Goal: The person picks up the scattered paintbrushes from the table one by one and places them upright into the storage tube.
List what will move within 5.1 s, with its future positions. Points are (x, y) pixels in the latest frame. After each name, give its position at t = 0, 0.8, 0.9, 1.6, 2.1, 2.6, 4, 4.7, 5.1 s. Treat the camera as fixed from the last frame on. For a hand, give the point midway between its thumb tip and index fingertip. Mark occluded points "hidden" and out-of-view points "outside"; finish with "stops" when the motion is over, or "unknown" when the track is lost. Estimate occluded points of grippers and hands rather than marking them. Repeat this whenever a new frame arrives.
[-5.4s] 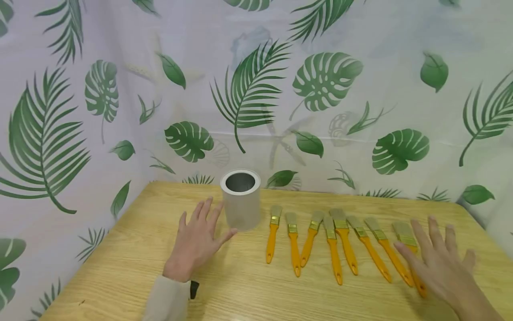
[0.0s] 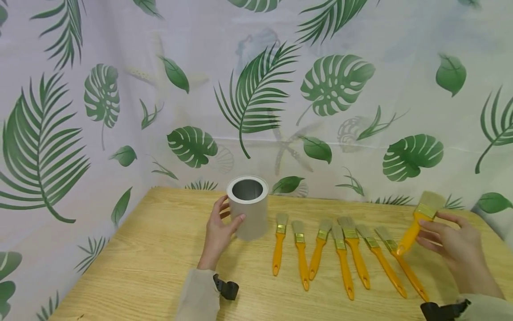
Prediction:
wide orange-handled paintbrush: (418, 223) (372, 198) (366, 197) (338, 188) (323, 184) (311, 178) (276, 179) (251, 195) (251, 195)
right hand: (418, 210) (380, 189) (376, 188) (349, 184) (333, 182) (318, 175) (287, 175) (282, 171) (305, 175)

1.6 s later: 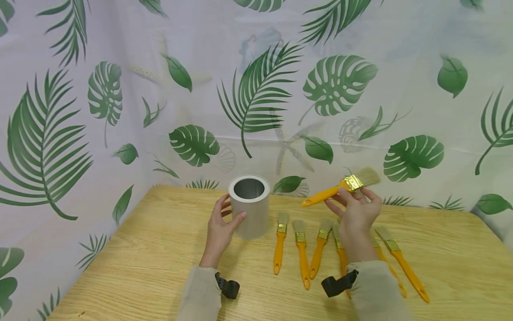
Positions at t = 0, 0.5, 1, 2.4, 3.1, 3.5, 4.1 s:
wide orange-handled paintbrush: (340, 187) (324, 184) (313, 178) (278, 178) (254, 194) stops
right hand: (350, 184) (335, 181) (320, 175) (288, 175) (284, 170) (306, 175) (336, 187)

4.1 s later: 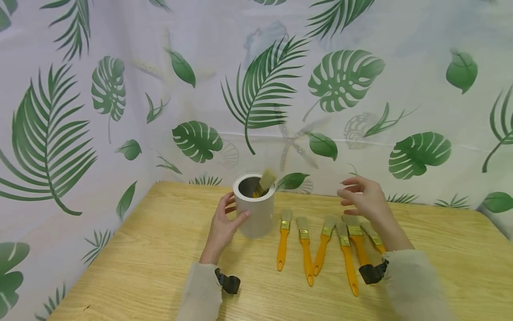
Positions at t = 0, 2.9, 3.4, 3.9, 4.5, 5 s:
narrow orange-handled paintbrush: hidden (407, 262) (408, 260) (407, 254) (398, 247) (386, 237)
right hand: (340, 184) (401, 243) (402, 242) (402, 236) (395, 228) (383, 223)

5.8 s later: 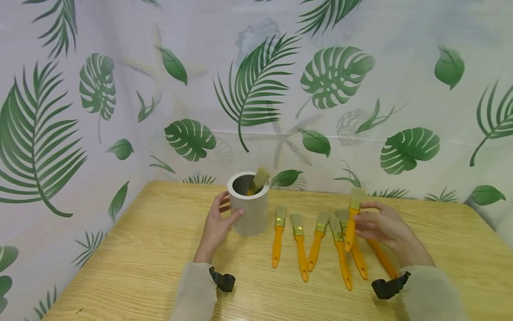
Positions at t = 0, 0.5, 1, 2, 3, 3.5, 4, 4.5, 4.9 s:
narrow orange-handled paintbrush: (352, 220) (339, 211) (326, 200) (300, 185) (286, 172) (257, 184) (244, 187) stops
right hand: (355, 207) (343, 199) (334, 191) (312, 179) (294, 168) (278, 170) (308, 179) (330, 196) (344, 199)

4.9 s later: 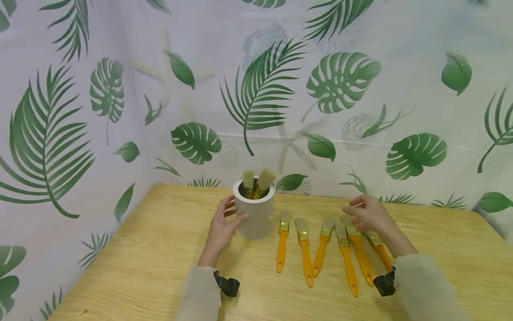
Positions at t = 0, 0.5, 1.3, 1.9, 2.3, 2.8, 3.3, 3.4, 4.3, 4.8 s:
narrow orange-handled paintbrush: (384, 256) (384, 256) (384, 256) (384, 256) (382, 256) (386, 257) (386, 258) (386, 258) (379, 246) (370, 235)
right hand: (349, 203) (365, 210) (388, 219) (384, 233) (378, 238) (380, 239) (382, 238) (382, 237) (379, 226) (373, 220)

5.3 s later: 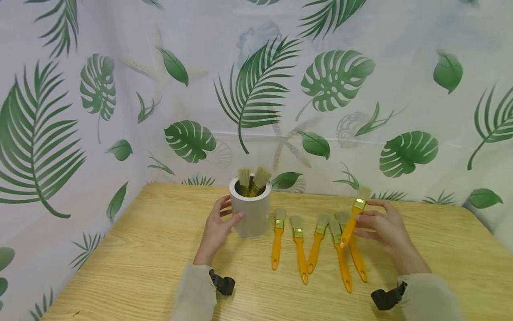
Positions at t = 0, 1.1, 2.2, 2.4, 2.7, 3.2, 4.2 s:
narrow orange-handled paintbrush: (354, 218) (330, 196) (302, 183) (299, 181) (291, 177) (268, 171) (240, 193)
right hand: (357, 205) (341, 189) (316, 180) (312, 177) (302, 174) (279, 169) (308, 182)

